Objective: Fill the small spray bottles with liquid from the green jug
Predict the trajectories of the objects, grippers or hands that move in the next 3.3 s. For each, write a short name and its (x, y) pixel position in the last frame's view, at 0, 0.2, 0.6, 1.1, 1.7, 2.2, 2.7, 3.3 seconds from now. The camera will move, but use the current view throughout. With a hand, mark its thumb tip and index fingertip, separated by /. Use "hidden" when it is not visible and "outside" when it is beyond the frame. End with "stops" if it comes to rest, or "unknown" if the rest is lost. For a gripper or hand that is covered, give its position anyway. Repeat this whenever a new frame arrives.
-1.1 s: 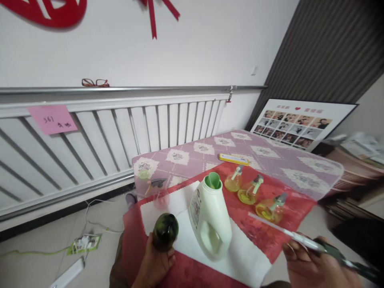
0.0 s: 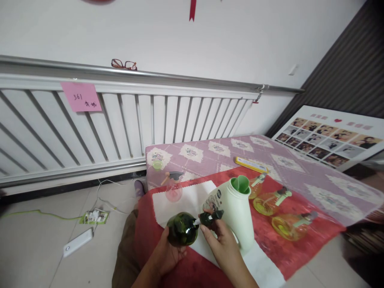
black spray head with dip tube: (210, 218) (203, 219) (205, 221) (205, 223) (205, 224) (204, 223) (206, 225) (202, 218)
left hand: (170, 223)/(184, 230) (169, 223)/(184, 230) (170, 223)/(185, 229) (171, 226)/(184, 232) (172, 228)/(185, 231) (172, 229)/(185, 230) (173, 231)/(185, 230) (175, 239)/(181, 220)
right hand: (203, 224)/(203, 210) (197, 226)/(196, 211) (198, 226)/(194, 212) (193, 225)/(196, 219) (192, 223)/(194, 214) (193, 222)/(196, 213) (194, 222)/(198, 213) (182, 238)/(198, 219)

